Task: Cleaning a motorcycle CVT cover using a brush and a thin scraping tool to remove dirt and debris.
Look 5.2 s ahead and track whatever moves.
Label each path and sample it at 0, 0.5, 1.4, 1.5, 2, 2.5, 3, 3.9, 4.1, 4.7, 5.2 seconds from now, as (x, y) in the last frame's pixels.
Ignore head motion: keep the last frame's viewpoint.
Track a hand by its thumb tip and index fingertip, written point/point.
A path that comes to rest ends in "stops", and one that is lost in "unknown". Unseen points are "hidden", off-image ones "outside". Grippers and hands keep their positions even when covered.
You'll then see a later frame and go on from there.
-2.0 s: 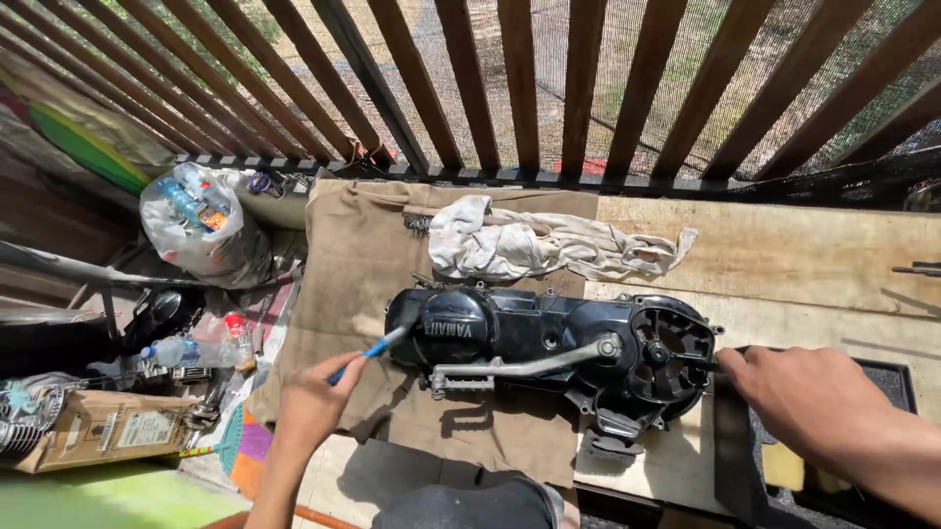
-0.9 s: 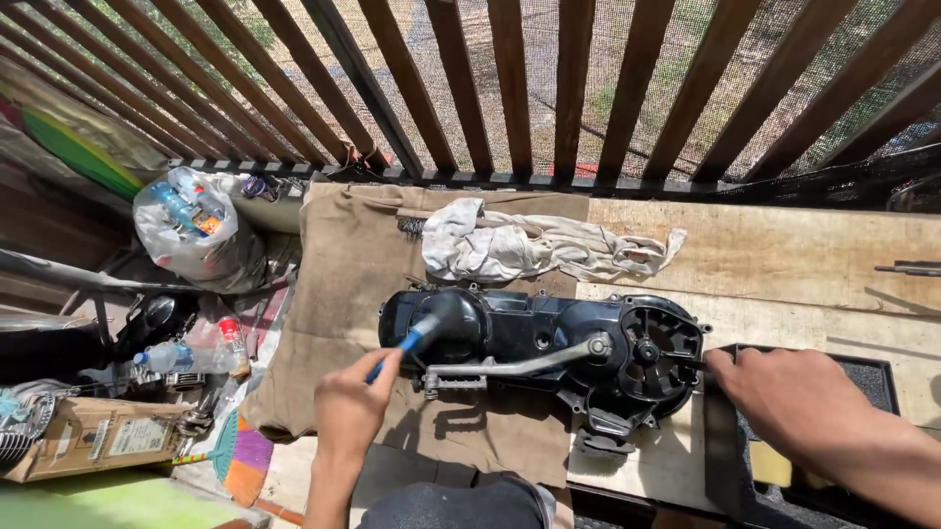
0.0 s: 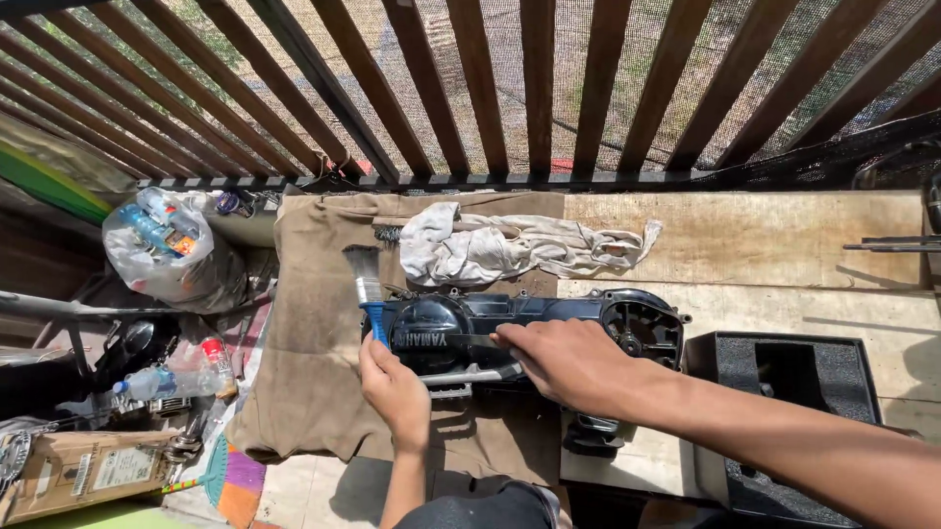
blue-handled paintbrush: (372, 303) (381, 307) (395, 302) (396, 305) (409, 305) (336, 346) (453, 361) (416, 333) (500, 437) (367, 421) (409, 420)
thin scraping knife with orange handle: (497, 341) (492, 343) (491, 338) (491, 345) (495, 348) (595, 297) (614, 303) stops
left hand: (375, 342)/(374, 329) (382, 343)/(389, 333) (388, 340)/(394, 333) (389, 340)/(396, 333) (394, 339)/(395, 337) (318, 353)/(307, 366) (434, 356)/(424, 365) (391, 371)/(383, 364) (467, 452)/(460, 443) (354, 449)/(343, 452) (409, 451)/(403, 452)
right hand: (516, 355)/(501, 334) (516, 359)/(498, 336) (514, 366)/(490, 332) (516, 366)/(494, 333) (517, 369)/(500, 338) (614, 325)/(597, 293) (634, 327)/(630, 294) (642, 327)/(640, 290) (636, 334)/(634, 301) (637, 336)/(634, 304) (642, 341)/(641, 307)

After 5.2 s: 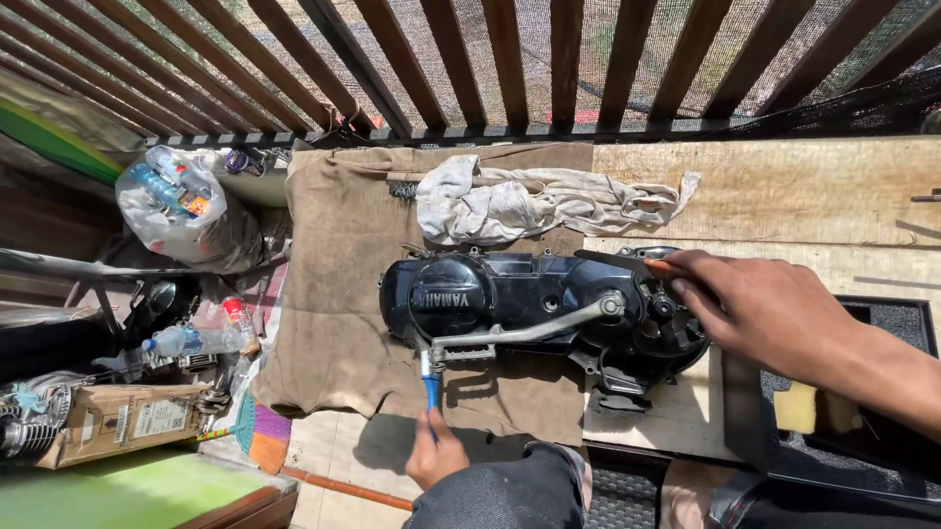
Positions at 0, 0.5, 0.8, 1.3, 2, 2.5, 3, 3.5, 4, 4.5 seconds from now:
blue-handled paintbrush: (429, 379) (536, 435) (495, 387) (407, 387) (556, 414) (560, 412) (335, 399) (406, 173) (559, 217) (530, 219)
thin scraping knife with orange handle: (645, 263) (652, 268) (654, 266) (660, 274) (664, 265) (669, 265) (670, 272) (692, 270) (737, 275) (758, 317)
left hand: (430, 409)/(423, 410) (508, 458)/(501, 451) (484, 406)/(472, 395) (399, 414)/(390, 413) (522, 425)/(515, 421) (544, 440)/(537, 438) (331, 434)/(328, 430) (396, 218)/(399, 218) (531, 228)/(528, 221) (505, 246)/(505, 227)
right hand: (675, 298)/(674, 263) (682, 299)/(679, 265) (682, 298)/(681, 265) (690, 300)/(687, 273) (687, 291)/(681, 261) (695, 298)/(693, 264) (701, 297)/(694, 268) (734, 295)/(738, 263) (775, 307)/(785, 281) (816, 383)/(811, 326)

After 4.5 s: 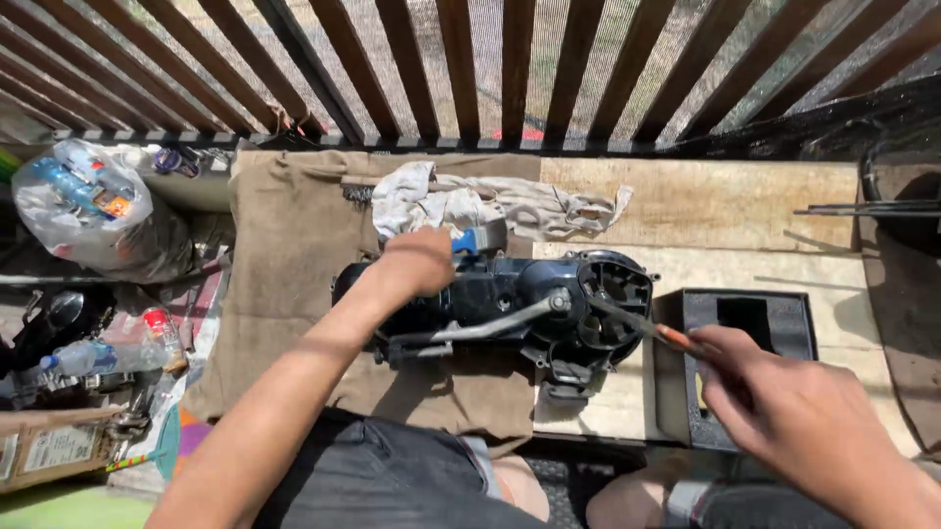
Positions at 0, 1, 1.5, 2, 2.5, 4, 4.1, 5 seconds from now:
blue-handled paintbrush: (465, 240) (495, 286) (487, 285) (489, 281) (493, 286) (496, 292) (494, 292) (487, 296)
thin scraping knife with orange handle: (660, 332) (606, 396) (580, 409) (565, 402) (570, 395) stops
black Yamaha CVT cover: (500, 310) (485, 337) (480, 345) stops
left hand: (440, 265)/(441, 247) (474, 300)/(456, 314) (467, 295)/(452, 308) (465, 292)/(453, 305) (469, 297)/(455, 308) (468, 303)/(457, 317) stops
right hand: (705, 389)/(701, 340) (628, 452)/(614, 408) (603, 453)/(592, 406) (577, 440)/(571, 395) (583, 427)/(575, 386) (585, 427)/(579, 390) (588, 428)/(580, 388) (575, 428)/(565, 389)

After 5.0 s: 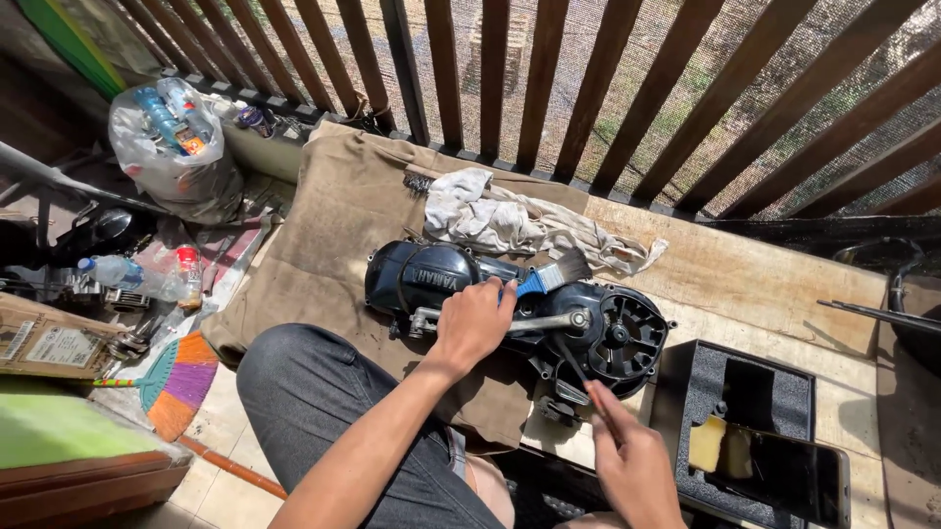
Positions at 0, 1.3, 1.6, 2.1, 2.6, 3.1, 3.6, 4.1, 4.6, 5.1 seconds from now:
left hand: (512, 283)/(499, 298) (516, 282)/(502, 297) (515, 281)/(500, 299) (510, 283)/(501, 300) (511, 286)/(502, 304) (522, 295)/(508, 297) (530, 302)/(510, 293) stops

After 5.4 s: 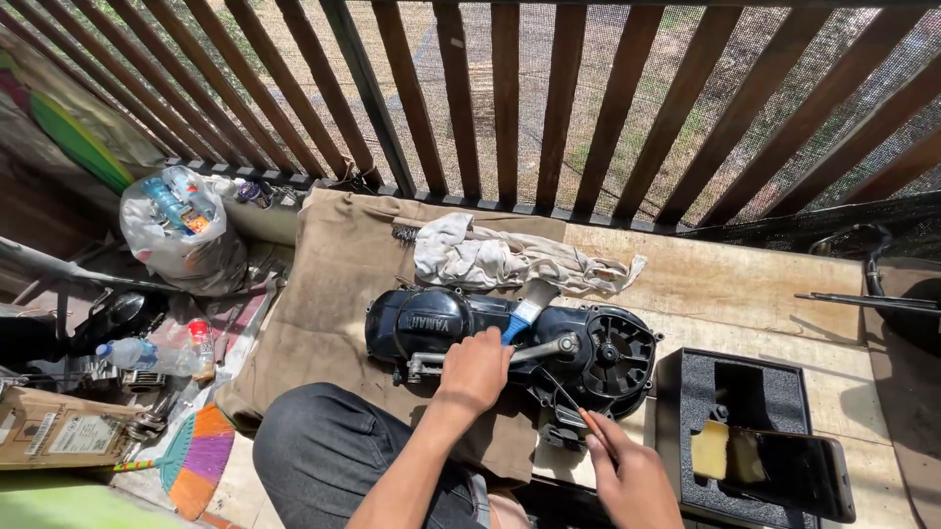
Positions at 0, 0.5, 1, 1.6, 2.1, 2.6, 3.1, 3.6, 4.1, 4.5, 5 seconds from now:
thin scraping knife with orange handle: (584, 414) (583, 419) (578, 416) (586, 414) (576, 429) (597, 415) (592, 426) (599, 411) (606, 418) (603, 426) (602, 425)
right hand: (590, 440)/(591, 410) (590, 441)/(590, 412) (583, 442)/(586, 414) (591, 441)/(590, 415) (592, 451)/(589, 421) (603, 444)/(598, 415) (607, 443)/(600, 416) (610, 435)/(610, 408) (629, 443)/(623, 420) (632, 454)/(621, 422) (638, 462)/(618, 420)

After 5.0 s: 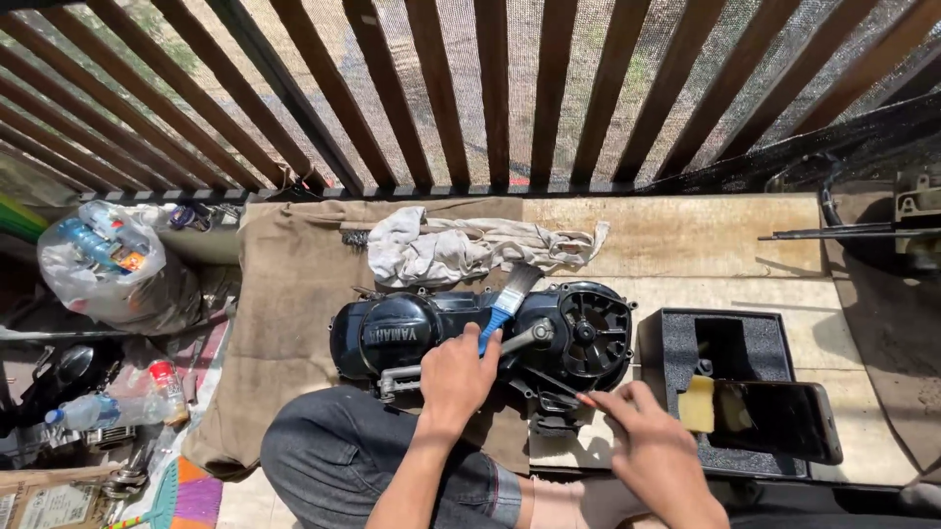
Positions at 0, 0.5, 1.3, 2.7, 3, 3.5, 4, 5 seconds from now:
right hand: (620, 427)/(596, 390) (632, 426)/(597, 382) (605, 421)/(589, 384) (596, 428)/(584, 396) stops

